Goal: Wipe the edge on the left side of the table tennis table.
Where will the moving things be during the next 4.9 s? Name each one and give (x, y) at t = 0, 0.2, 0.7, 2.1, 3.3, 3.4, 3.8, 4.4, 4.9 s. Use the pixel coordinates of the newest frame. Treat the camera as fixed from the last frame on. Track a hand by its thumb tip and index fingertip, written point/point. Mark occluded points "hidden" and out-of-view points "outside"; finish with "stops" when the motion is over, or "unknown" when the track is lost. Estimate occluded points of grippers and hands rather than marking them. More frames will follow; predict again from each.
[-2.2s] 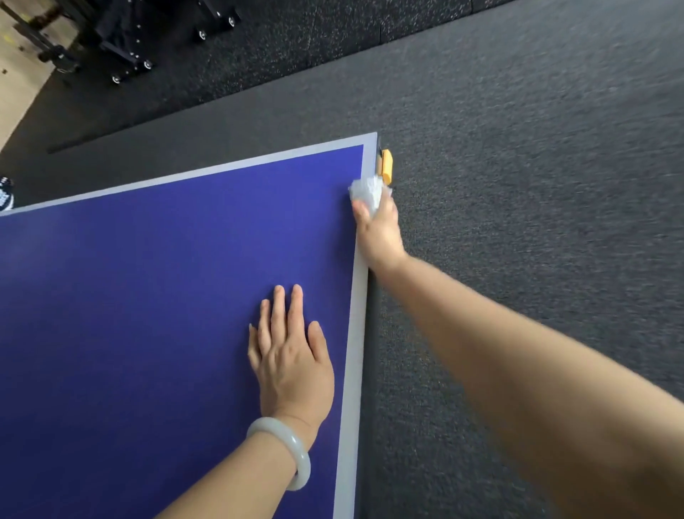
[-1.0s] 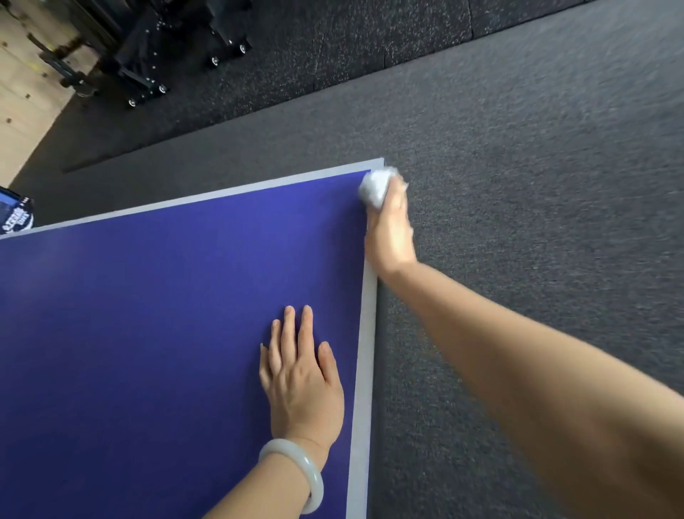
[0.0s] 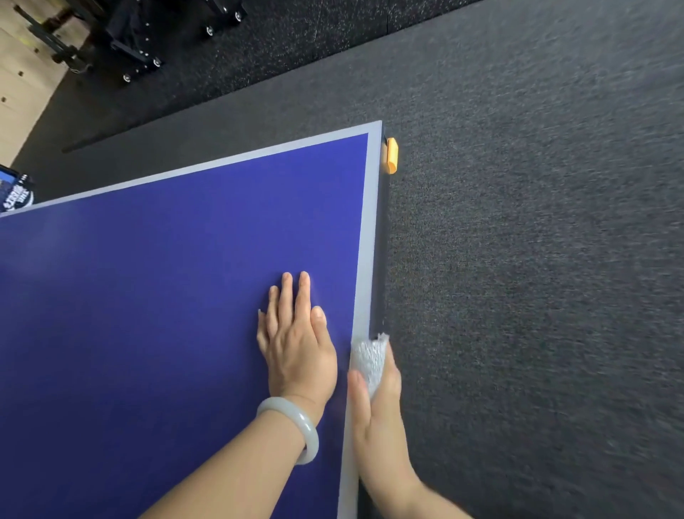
small light grey cloth: (370, 362) (376, 281) (365, 408) outside outside outside outside outside outside
left hand: (309, 309)/(299, 274) (308, 309)/(299, 275) (300, 318)/(302, 282) outside/(292, 514) outside/(290, 518) outside outside outside outside
right hand: (353, 370)/(384, 329) (365, 285)/(381, 268) (351, 423)/(373, 376) outside outside outside outside outside outside

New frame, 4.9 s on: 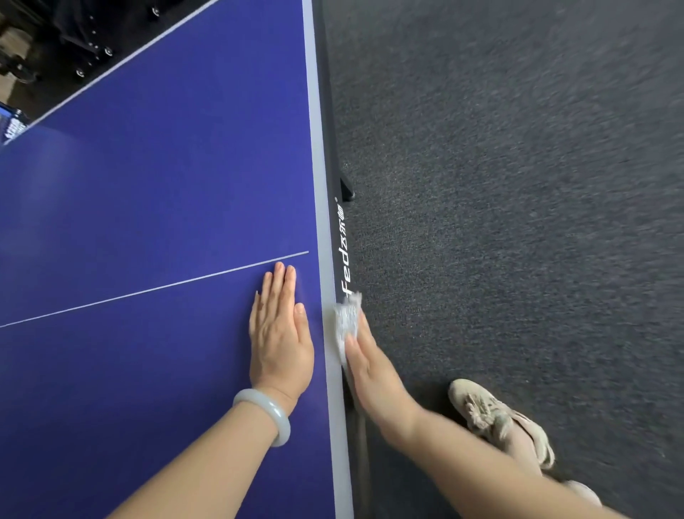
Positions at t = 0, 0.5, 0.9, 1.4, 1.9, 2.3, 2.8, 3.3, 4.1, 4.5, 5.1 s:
small light grey cloth: (347, 321) (355, 392) (351, 377) (347, 413) (347, 437) (353, 441) (362, 470) outside outside outside outside
left hand: (295, 302)/(285, 268) (292, 301)/(286, 267) (292, 302)/(286, 267) (292, 301)/(286, 268) (300, 369)/(306, 330) outside/(304, 497) outside/(305, 494) outside/(304, 492) outside/(306, 494) outside outside
right hand: (345, 334)/(354, 298) (356, 411)/(362, 363) (350, 396)/(360, 352) (338, 433)/(360, 379) (336, 459)/(363, 406) (346, 466)/(363, 415) (355, 495)/(359, 439) outside/(358, 490) outside outside outside

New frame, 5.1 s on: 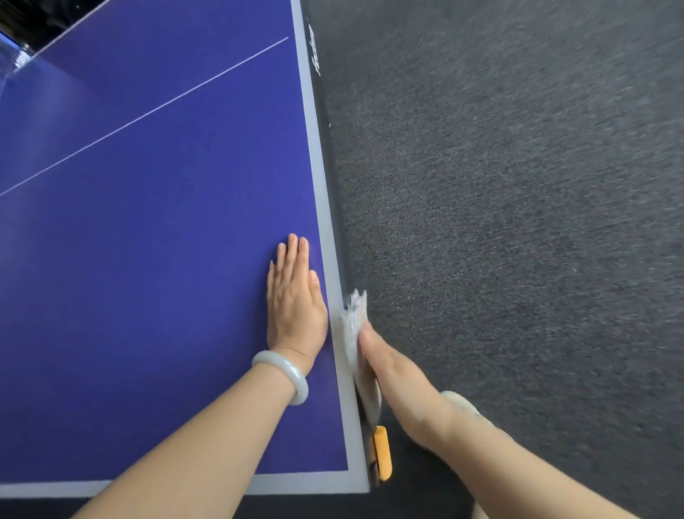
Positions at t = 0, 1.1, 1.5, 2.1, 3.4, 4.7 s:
small light grey cloth: (355, 330) (345, 293) (322, 190) (311, 117) (300, 22) outside
left hand: (306, 273)/(297, 240) (303, 269)/(301, 232) (291, 184)/(292, 172) (284, 62)/(278, 42) (276, 53)/(277, 40) outside
right hand: (359, 326)/(353, 305) (350, 302)/(350, 272) (318, 188)/(335, 169) (306, 122)/(322, 98) (297, 20)/(308, 13) outside

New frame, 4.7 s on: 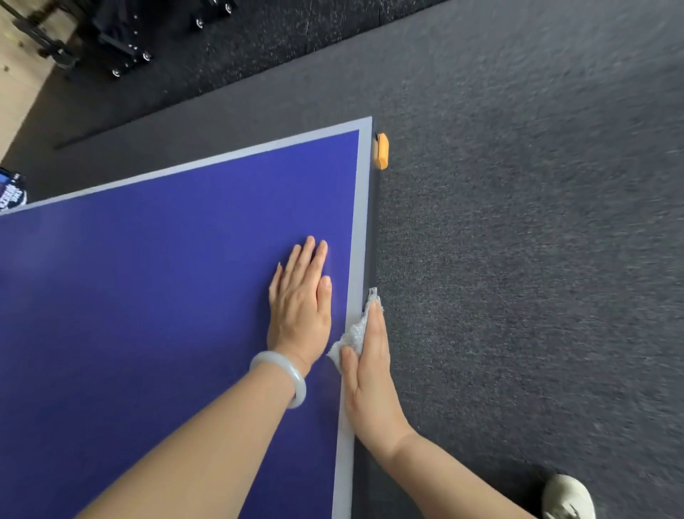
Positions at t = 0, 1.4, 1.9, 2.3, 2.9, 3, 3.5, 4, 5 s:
small light grey cloth: (354, 335) (371, 174) (353, 81) (333, 91) (312, 147) (316, 154) (319, 143) (301, 145) (265, 156)
left hand: (321, 276)/(321, 243) (328, 280)/(328, 255) (303, 165)/(301, 160) (293, 145)/(282, 153) (249, 172)/(230, 177) (247, 168)/(231, 179) (241, 166)/(226, 177) stops
right hand: (347, 345)/(372, 301) (349, 167)/(356, 152) (328, 77)/(332, 75) (311, 93)/(312, 100) (316, 139)/(302, 146) (321, 151)/(302, 151) (336, 144)/(301, 127) (286, 142)/(276, 153) (254, 151)/(248, 160)

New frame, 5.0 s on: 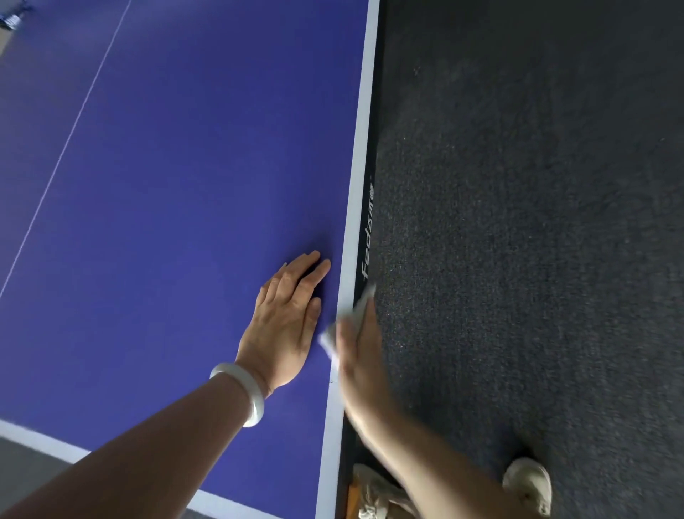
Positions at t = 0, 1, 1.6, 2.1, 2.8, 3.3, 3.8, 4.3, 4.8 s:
small light grey cloth: (344, 326) (360, 227) (358, 228) (367, 159) (364, 175) (366, 166) (363, 144) (369, 86) (373, 74)
left hand: (314, 297)/(324, 265) (317, 297)/(323, 265) (333, 137)/(325, 107) (324, 138)/(322, 112) (327, 133)/(323, 109) (329, 132)/(323, 112) (331, 131)/(323, 115) (335, 131)/(327, 124) (360, 21)/(355, 6)
right hand: (340, 316)/(364, 284) (349, 218)/(368, 207) (349, 220)/(370, 198) (371, 143)/(383, 123) (362, 168)/(377, 131) (360, 163)/(380, 123) (353, 136)/(378, 119) (361, 78)/(383, 67) (355, 73)/(383, 50)

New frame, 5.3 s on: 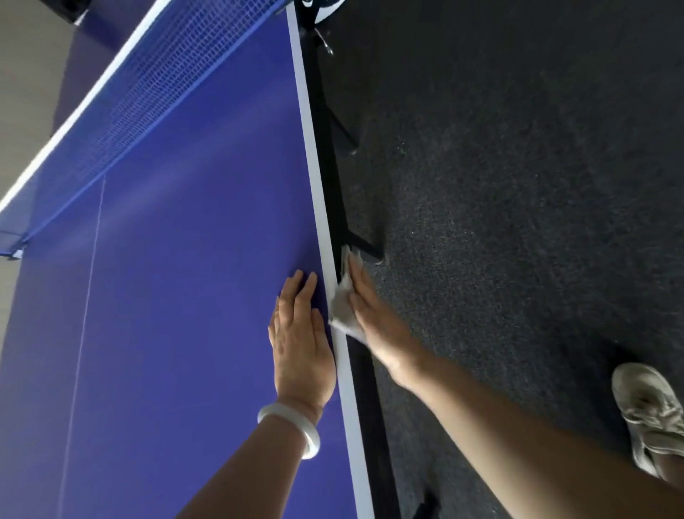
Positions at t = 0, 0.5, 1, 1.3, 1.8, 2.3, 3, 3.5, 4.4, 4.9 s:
small light grey cloth: (344, 303) (355, 301) (354, 333) (340, 270) (332, 210) (329, 199) (327, 198) (316, 112) (297, 26) (300, 46)
left hand: (309, 311)/(310, 276) (311, 313)/(311, 276) (310, 315)/(310, 278) (312, 313)/(311, 276) (314, 313)/(311, 275) (315, 316)/(314, 280) (281, 156)/(269, 137) stops
right hand: (349, 294)/(349, 258) (355, 294)/(356, 258) (355, 322)/(351, 281) (343, 270)/(340, 232) (327, 207)/(331, 178) (317, 195)/(333, 168) (315, 193)/(330, 168) (315, 103)/(317, 84) (293, 25)/(299, 14) (292, 44)/(307, 33)

